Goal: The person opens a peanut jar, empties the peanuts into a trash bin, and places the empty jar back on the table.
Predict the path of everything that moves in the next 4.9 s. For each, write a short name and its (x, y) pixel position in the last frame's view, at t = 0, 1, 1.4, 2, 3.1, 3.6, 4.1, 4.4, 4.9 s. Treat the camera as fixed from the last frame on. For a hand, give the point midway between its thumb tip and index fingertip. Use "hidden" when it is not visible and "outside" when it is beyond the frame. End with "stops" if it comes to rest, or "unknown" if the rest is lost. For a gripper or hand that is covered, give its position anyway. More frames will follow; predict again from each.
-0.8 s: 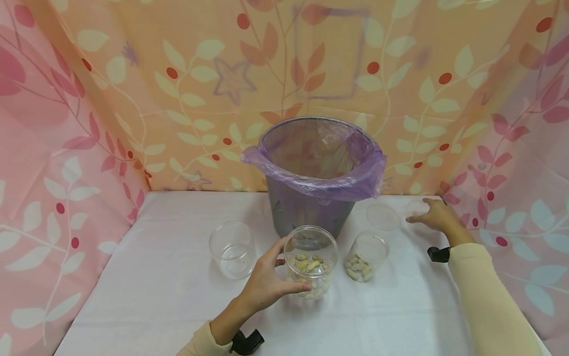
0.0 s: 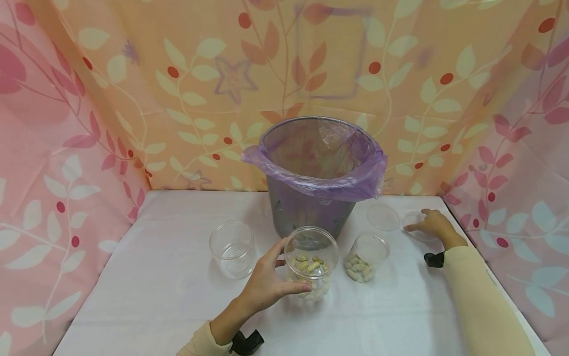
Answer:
right hand: (415, 221) (416, 224) (422, 210) (417, 184) (396, 155) (384, 149) (380, 147) (374, 150) (374, 154)

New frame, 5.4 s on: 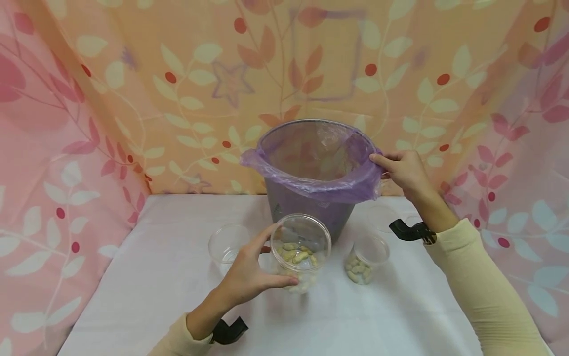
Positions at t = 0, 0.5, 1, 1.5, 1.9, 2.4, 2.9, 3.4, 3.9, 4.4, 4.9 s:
wide clear plastic jar: (300, 252) (282, 229) (247, 189) (213, 150) (219, 127) (218, 117) (225, 116) (235, 119) (241, 122) (243, 120) (246, 120)
bunch of peanuts in shells: (297, 262) (281, 242) (251, 211) (215, 174) (209, 141) (209, 126) (221, 128) (232, 130) (245, 134) (251, 139) (254, 139)
left hand: (290, 252) (271, 227) (237, 185) (204, 144) (209, 128) (217, 119) (226, 118) (235, 121) (246, 127) stops

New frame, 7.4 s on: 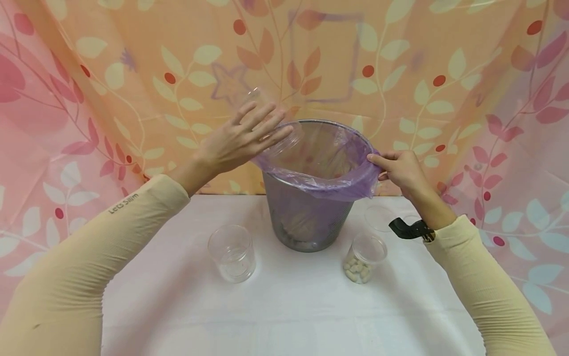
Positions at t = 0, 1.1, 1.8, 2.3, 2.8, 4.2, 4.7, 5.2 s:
wide clear plastic jar: (266, 123) (268, 121) (264, 120) (258, 123) (260, 126) (240, 123) (237, 136) (253, 167)
left hand: (275, 132) (274, 128) (270, 123) (265, 119) (257, 128) (231, 117) (226, 133) (241, 169)

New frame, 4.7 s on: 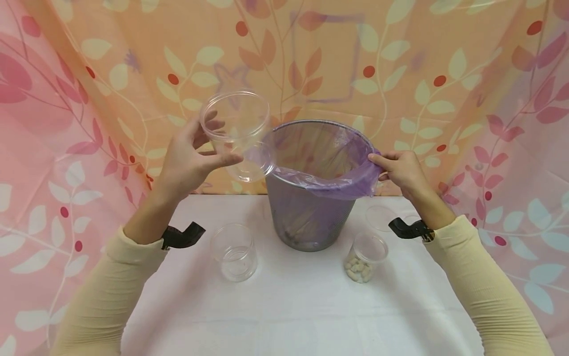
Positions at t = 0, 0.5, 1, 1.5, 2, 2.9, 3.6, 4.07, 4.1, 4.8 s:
wide clear plastic jar: (239, 135) (255, 166) (267, 197) (279, 222) (288, 233) (296, 252) (293, 258) stops
left hand: (228, 133) (243, 167) (255, 201) (268, 226) (279, 236) (289, 256) (286, 260) (285, 260) (284, 260) (283, 256)

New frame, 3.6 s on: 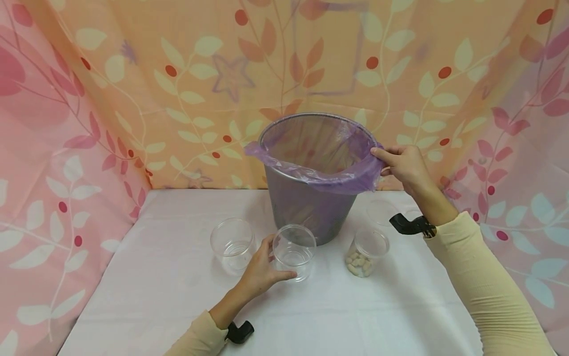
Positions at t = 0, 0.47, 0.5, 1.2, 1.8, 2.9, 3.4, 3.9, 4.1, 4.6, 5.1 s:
left hand: (287, 256) (286, 256) (286, 256) (284, 252) (297, 237) (357, 252) (358, 248) stops
right hand: (374, 152) (373, 152) (373, 152) (373, 152) (385, 171) (388, 233) (380, 249) (374, 250) stops

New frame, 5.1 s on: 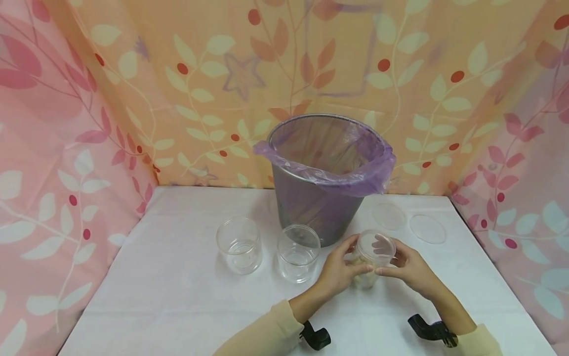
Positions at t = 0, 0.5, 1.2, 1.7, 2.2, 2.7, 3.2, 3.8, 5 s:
small lidded clear jar of peanuts: (372, 257) (371, 252) (334, 237) (315, 234) (314, 235) (318, 244) (322, 245) stops
left hand: (368, 251) (367, 245) (326, 234) (310, 236) (308, 236) (313, 243) (320, 246) stops
right hand: (377, 253) (378, 247) (336, 235) (316, 233) (317, 231) (324, 226) (313, 234) (321, 249) (322, 242)

